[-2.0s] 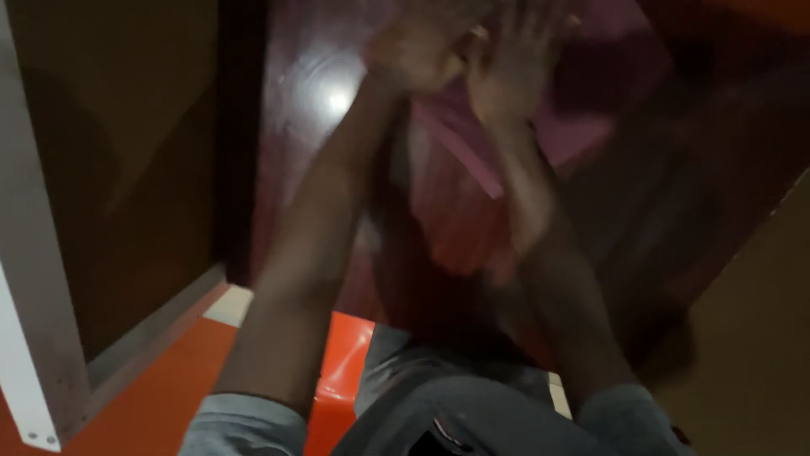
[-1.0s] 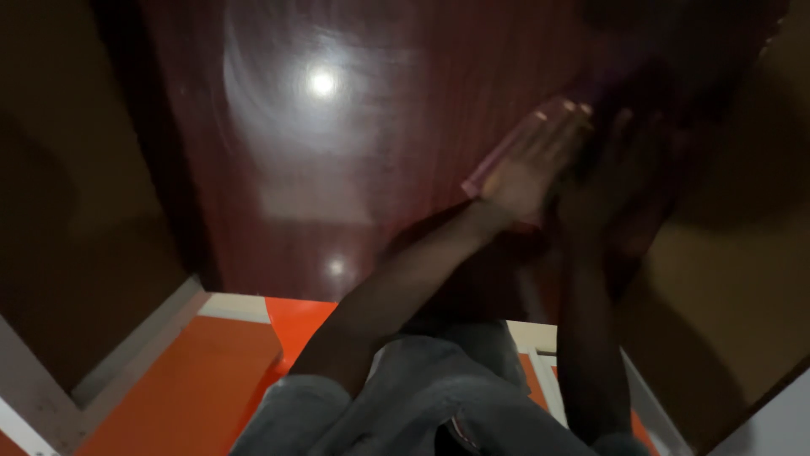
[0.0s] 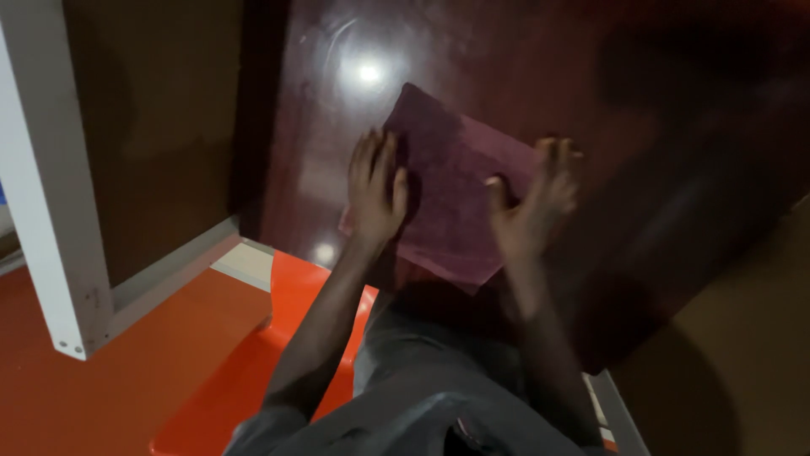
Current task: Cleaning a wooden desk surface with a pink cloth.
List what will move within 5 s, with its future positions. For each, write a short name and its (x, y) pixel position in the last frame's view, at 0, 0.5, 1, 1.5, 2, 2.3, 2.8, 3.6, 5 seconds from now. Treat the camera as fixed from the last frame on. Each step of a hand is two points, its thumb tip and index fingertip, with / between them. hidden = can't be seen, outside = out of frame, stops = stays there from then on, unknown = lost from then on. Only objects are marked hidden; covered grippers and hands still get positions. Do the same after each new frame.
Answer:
pink cloth: (445, 187) (498, 160) (486, 144) (461, 115) (431, 205) (415, 135) (420, 89) (402, 84) (499, 238)
left hand: (400, 172)/(389, 136) (404, 109)/(423, 98) (420, 192)/(438, 172) (449, 123)/(429, 59) (408, 228)/(370, 195) (406, 141)/(369, 89) (392, 112)/(348, 59) (393, 67)/(375, 22) (480, 269)/(487, 234)
right hand: (491, 174)/(546, 140) (574, 215)/(569, 215) (467, 220)/(477, 204) (440, 91)/(460, 46) (396, 212)/(402, 173) (399, 118)/(401, 78) (371, 80)/(385, 26) (388, 37)/outside (496, 246)/(524, 225)

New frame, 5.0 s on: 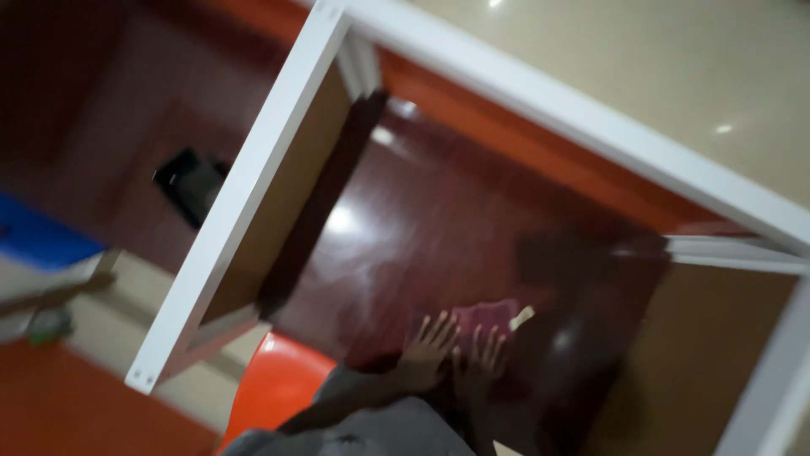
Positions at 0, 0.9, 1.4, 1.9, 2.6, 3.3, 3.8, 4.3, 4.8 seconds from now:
pink cloth: (466, 336) (465, 378) (450, 391) (445, 406) (438, 360) (442, 319) (467, 291) (478, 272) (510, 358)
left hand: (450, 362)/(457, 330) (444, 343)/(443, 331) (450, 407)/(455, 377) (425, 413)/(416, 406) (452, 342)/(446, 301) (438, 382)/(430, 316) (463, 319)/(454, 274) (481, 302)/(462, 262) (485, 377)/(490, 352)
right hand: (462, 345)/(485, 328) (492, 359)/(516, 341) (446, 409)/(467, 367) (475, 397)/(474, 380) (526, 354)/(544, 345) (431, 296)/(456, 270) (459, 265)/(486, 239) (467, 244)/(491, 214) (509, 334)/(538, 316)

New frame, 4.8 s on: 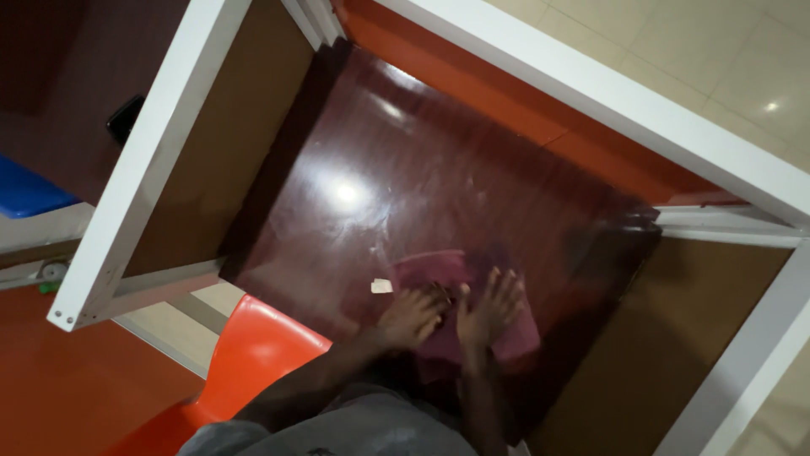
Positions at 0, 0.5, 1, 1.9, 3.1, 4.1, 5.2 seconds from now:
pink cloth: (462, 308) (498, 269) (501, 216) (509, 202) (574, 240) (487, 184) (400, 132)
left hand: (437, 326)/(445, 302) (436, 273)/(425, 236) (438, 272)/(425, 234) (439, 274)/(425, 236) (435, 274)/(420, 239) (449, 282)/(434, 244) (453, 287)/(438, 248)
right hand: (461, 284)/(492, 266) (493, 226)/(530, 207) (482, 173)/(515, 148) (482, 169)/(530, 145) (601, 230)/(622, 227) (468, 159)/(509, 135) (360, 123)/(364, 76)

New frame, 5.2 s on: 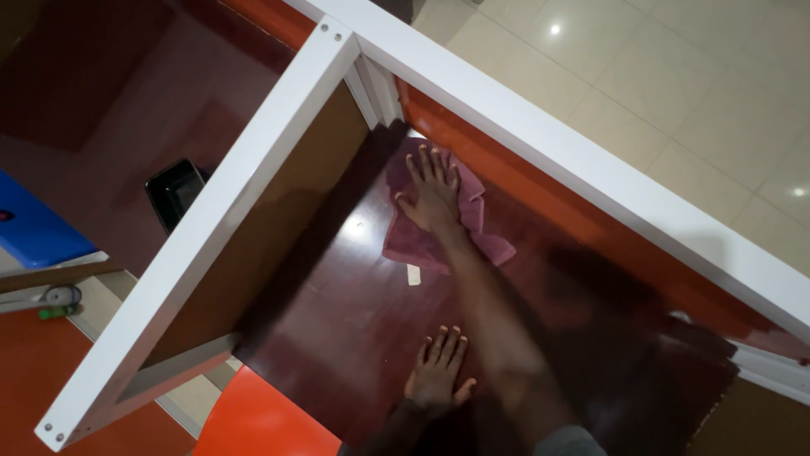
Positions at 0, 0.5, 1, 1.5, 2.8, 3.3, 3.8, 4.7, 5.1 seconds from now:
pink cloth: (438, 213) (438, 248) (437, 222) (501, 328) (364, 339) (364, 303) (378, 343) (394, 232) (413, 213)
left hand: (472, 381)/(461, 336) (470, 381)/(458, 337) (467, 377)/(455, 332) (465, 367)/(450, 321) (403, 339)/(403, 295) (366, 276)/(353, 241) (394, 334)/(406, 300) (414, 209)/(413, 160) (438, 189)/(428, 140)
right hand: (399, 199)/(410, 154) (401, 236)/(416, 193) (415, 203)/(444, 167) (487, 316)/(526, 294) (407, 355)/(421, 338) (422, 329)/(444, 313) (353, 346)/(372, 313) (379, 262)/(410, 231) (402, 235)/(429, 202)

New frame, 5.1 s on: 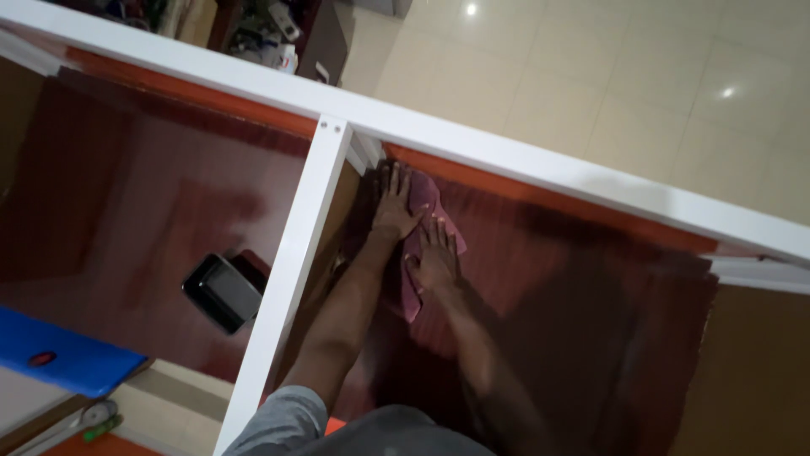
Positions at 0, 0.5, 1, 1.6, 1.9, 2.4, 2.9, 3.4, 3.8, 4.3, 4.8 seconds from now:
pink cloth: (411, 237) (414, 244) (391, 317) (448, 412) (496, 436) (417, 417) (443, 414) (495, 429) (440, 402) (464, 422) (432, 385)
left hand: (427, 209)/(405, 168) (405, 214)/(372, 183) (381, 293)/(348, 268) (448, 408)/(424, 381) (516, 437)/(506, 401) (398, 398)/(366, 377) (453, 385)/(418, 365) (504, 411)/(494, 377) (456, 366)/(423, 338) (486, 399)/(469, 371) (464, 347)/(438, 315)
right hand: (408, 259)/(423, 223) (404, 261)/(414, 221) (399, 331)/(396, 292) (460, 440)/(455, 403) (528, 426)/(524, 411) outside/(456, 420) (493, 434)/(497, 405) (501, 436)/(507, 402) (484, 433)/(491, 401) (485, 435)/(494, 407) (474, 424)/(481, 395)

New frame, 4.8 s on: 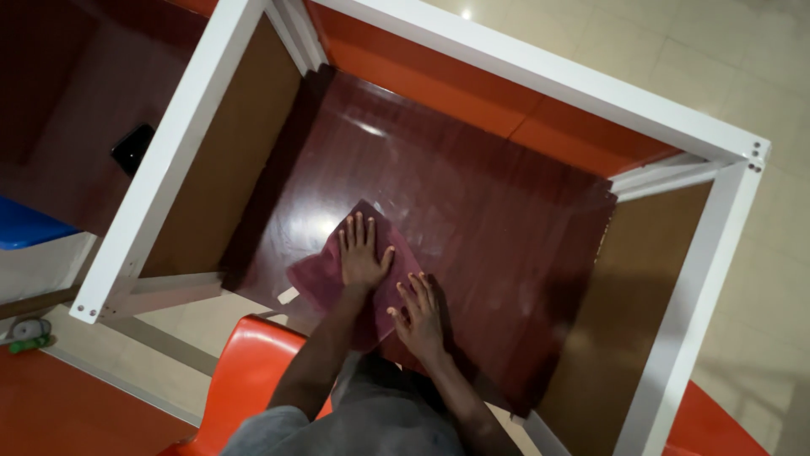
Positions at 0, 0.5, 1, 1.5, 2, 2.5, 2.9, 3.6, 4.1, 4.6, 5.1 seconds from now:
pink cloth: (357, 275) (430, 347) (445, 353) (480, 349) (478, 345) (493, 318) (483, 340) (502, 315) (501, 350) (508, 350) (506, 347)
left hand: (395, 250)/(373, 218) (468, 369)/(474, 338) (450, 370)/(451, 329) (471, 358)/(478, 319) (458, 367)/(466, 325) (469, 331)/(474, 292) (454, 361)/(459, 321) (466, 345)/(477, 303) (456, 378)/(465, 340) stops
right hand: (391, 309)/(400, 284) (429, 334)/(441, 311) (450, 339)/(465, 314) (493, 298)/(507, 277) (478, 314)/(504, 295) (488, 276)/(513, 252) (480, 318)/(500, 295) (504, 274)/(529, 253) (503, 338)/(528, 319) (510, 314)/(537, 297) (507, 325)/(531, 307)

